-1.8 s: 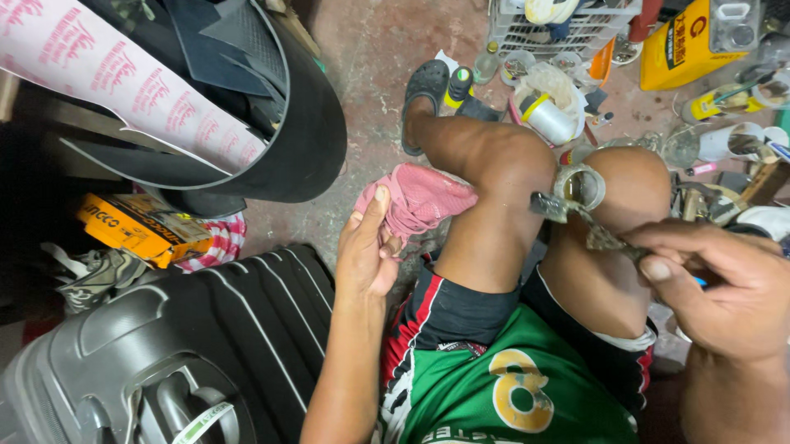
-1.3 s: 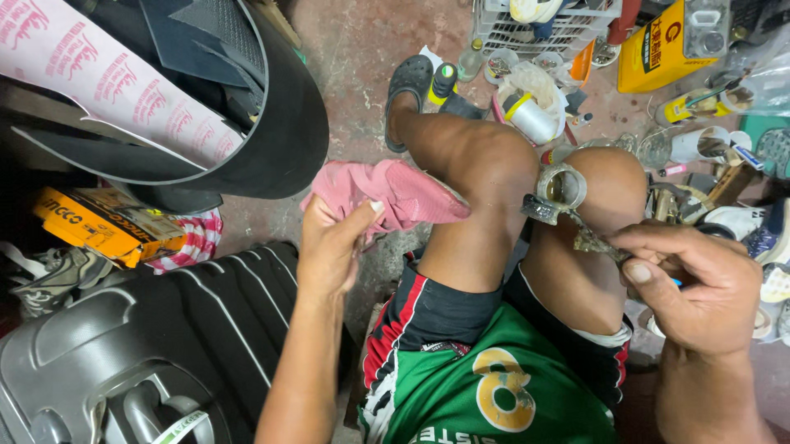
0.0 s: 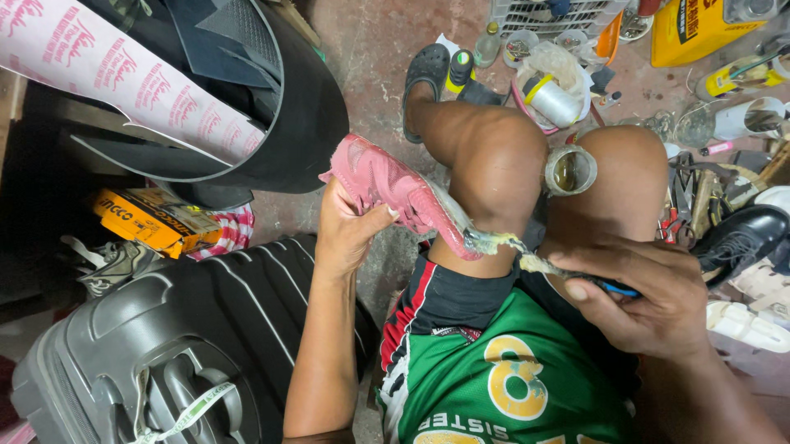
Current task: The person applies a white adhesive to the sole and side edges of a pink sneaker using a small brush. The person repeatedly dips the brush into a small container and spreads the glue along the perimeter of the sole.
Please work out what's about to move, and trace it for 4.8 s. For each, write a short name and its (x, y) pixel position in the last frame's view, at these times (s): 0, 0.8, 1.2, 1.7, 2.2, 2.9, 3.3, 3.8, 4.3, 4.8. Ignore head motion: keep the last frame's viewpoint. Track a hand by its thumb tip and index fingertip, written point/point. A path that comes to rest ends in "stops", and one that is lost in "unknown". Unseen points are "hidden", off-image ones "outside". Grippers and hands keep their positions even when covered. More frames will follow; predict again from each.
pink sneaker: (397, 194) (409, 168) (409, 180) stops
glue-crusted small brush: (546, 265) (608, 230) (573, 242) (561, 236) (549, 237) (556, 230) (552, 234) (548, 237) stops
left hand: (394, 209)/(385, 176) (401, 169)/(404, 162) (400, 180)/(403, 173) (403, 182)/(406, 173) (404, 181)/(409, 170) (406, 185)/(407, 175) (407, 185)/(404, 178) (409, 186)/(398, 182) (405, 184)/(405, 174) (403, 185)/(402, 177)
right hand: (569, 276)/(566, 252) (611, 242)/(627, 223) (604, 243)/(597, 241) (588, 241)/(581, 232) (577, 247)/(565, 230) (587, 246)/(576, 224) (584, 247)/(572, 225) (587, 247)/(568, 228) (587, 248)/(566, 231) (581, 252)/(564, 231)

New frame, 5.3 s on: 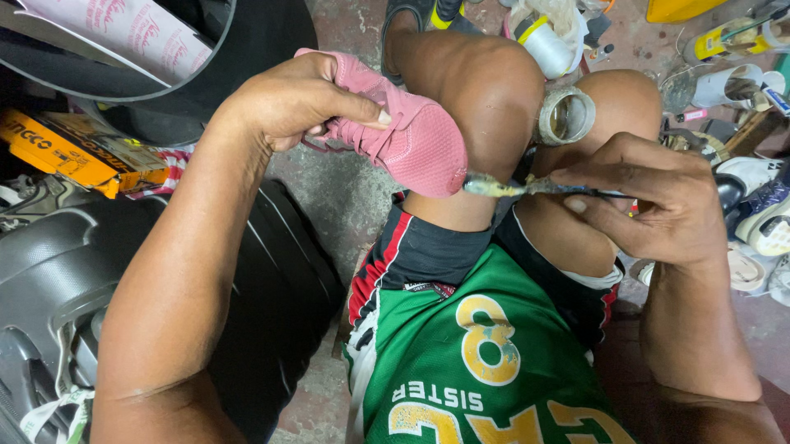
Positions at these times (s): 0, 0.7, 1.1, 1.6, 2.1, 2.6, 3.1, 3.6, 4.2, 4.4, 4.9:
pink sneaker: (385, 120) (379, 120) (345, 72) (338, 103) (386, 122) (293, 120) (307, 104) (373, 109) (393, 111) (398, 112) (405, 119)
glue-crusted small brush: (546, 187) (572, 172) (673, 154) (582, 149) (685, 166) (720, 167) (627, 183) (523, 192) (491, 185) (491, 183) (497, 178)
left hand: (381, 118)/(385, 111) (374, 116)/(377, 108) (336, 102)/(338, 85) (295, 101)/(318, 68) (317, 100)/(359, 103) (333, 160)/(338, 112) (301, 152)/(338, 135) (367, 163)/(389, 142) (387, 168)/(406, 136) (393, 168)/(408, 138) (404, 173)/(412, 145)
right hand: (579, 203)/(568, 176) (591, 185)/(585, 156) (688, 173)/(692, 145) (592, 160)/(597, 153) (718, 169)/(665, 167) (764, 188)/(726, 170) (661, 212)/(638, 188) (550, 215)/(550, 177) (512, 216)/(512, 177) (514, 214)/(516, 173) (519, 208)/(520, 167)

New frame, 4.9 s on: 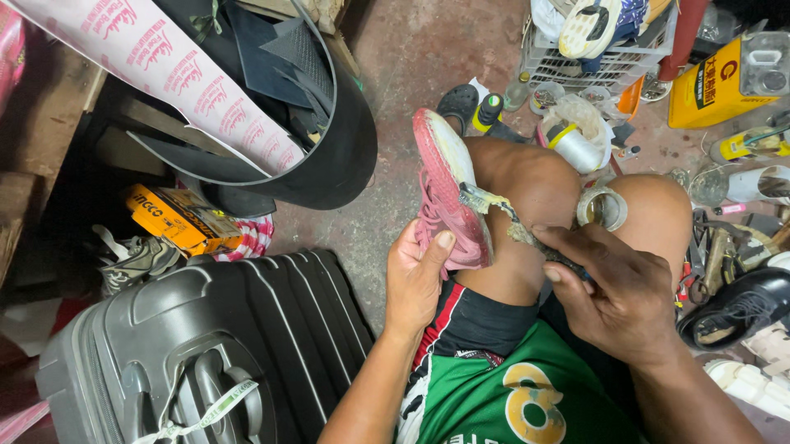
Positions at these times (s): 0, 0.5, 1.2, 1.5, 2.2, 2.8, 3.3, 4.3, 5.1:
pink sneaker: (451, 191) (456, 196) (468, 212) (469, 209) (466, 207) (463, 204) (462, 211) (453, 216) (447, 221)
glue-crusted small brush: (526, 237) (531, 232) (537, 213) (532, 218) (532, 232) (542, 238) (542, 230) (551, 218) (599, 213)
left hand: (449, 233)/(455, 212) (454, 240)/(457, 216) (460, 253)/(467, 232) (454, 247)/(465, 230) (452, 239)/(464, 227) (457, 243)/(460, 225) (454, 252)/(455, 227) (443, 250)/(427, 235) (432, 249)/(410, 235)
right hand: (546, 262)/(544, 228) (549, 259)/(551, 228) (555, 243)/(558, 208) (549, 247)/(551, 214) (544, 259)/(550, 225) (553, 264)/(559, 231) (553, 253)/(559, 217) (563, 248)/(570, 213) (606, 245)/(621, 201)

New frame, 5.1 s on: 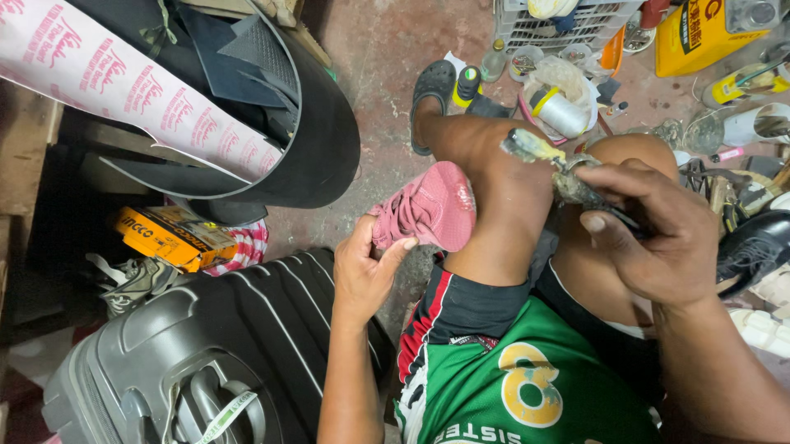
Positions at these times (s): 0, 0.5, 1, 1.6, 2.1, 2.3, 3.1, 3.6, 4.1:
pink sneaker: (426, 210) (429, 230) (436, 233) (445, 235) (449, 231) (397, 215) (376, 187) (436, 212) (429, 222)
glue-crusted small brush: (574, 187) (538, 201) (525, 200) (510, 213) (496, 236) (551, 241) (616, 189) (538, 148) (526, 140)
left hand: (413, 240)/(390, 228) (419, 260)/(412, 248) (416, 262)/(413, 255) (419, 262)/(411, 263) (420, 257)/(436, 243) (385, 245)/(395, 225) (383, 251)/(393, 208) (419, 274)/(446, 224) (410, 276)/(436, 238)
right hand: (584, 220)/(594, 173) (555, 220)/(552, 192) (545, 217)/(537, 190) (533, 224)/(521, 201) (537, 239)/(509, 221) (603, 241)/(566, 218) (631, 194)/(621, 185) (569, 173)/(555, 134) (548, 167)/(531, 133)

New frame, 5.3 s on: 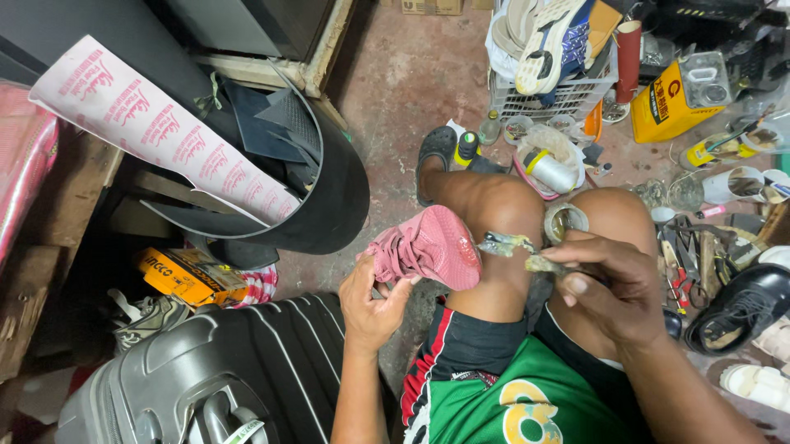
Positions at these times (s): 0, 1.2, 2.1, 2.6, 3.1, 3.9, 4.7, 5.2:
pink sneaker: (426, 249) (429, 252) (401, 279) (391, 269) (333, 245) (390, 201) (402, 207) (416, 209)
glue-crusted small brush: (543, 261) (540, 262) (486, 210) (476, 244) (618, 223) (605, 229) (551, 241) (535, 227)
left hand: (415, 276)/(393, 252) (414, 277)/(389, 251) (385, 311)/(398, 259) (383, 301)/(393, 259) (358, 305)/(363, 279) (384, 227)/(393, 205) (387, 231)/(404, 207) (394, 215)/(413, 194)
right hand: (570, 282)/(553, 257) (564, 278)/(547, 255) (519, 224)/(508, 198) (505, 246)/(482, 232) (634, 241)/(642, 225) (649, 237)/(619, 220) (581, 252)/(566, 232) (566, 244)/(552, 217)

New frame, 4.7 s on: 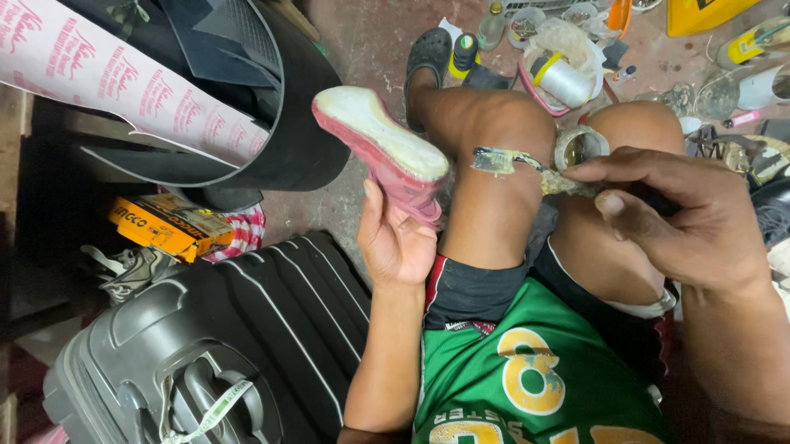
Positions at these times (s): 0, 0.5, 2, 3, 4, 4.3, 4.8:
pink sneaker: (385, 150) (401, 152) (408, 152) (404, 199) (411, 161) (425, 156) (444, 167)
glue-crusted small brush: (565, 184) (547, 171) (541, 197) (507, 196) (584, 149) (654, 149) (626, 143)
left hand: (369, 181)/(388, 150) (375, 162)/(396, 134) (381, 218)/(409, 185) (401, 209)/(420, 168) (400, 212)/(397, 200) (406, 216)/(402, 198) (417, 225)/(411, 202)
right hand: (602, 197)/(585, 172) (586, 192)/(569, 157) (565, 218)/(554, 189) (557, 227)/(535, 198) (598, 148)/(611, 147) (695, 157)/(674, 143) (655, 163)/(647, 132)

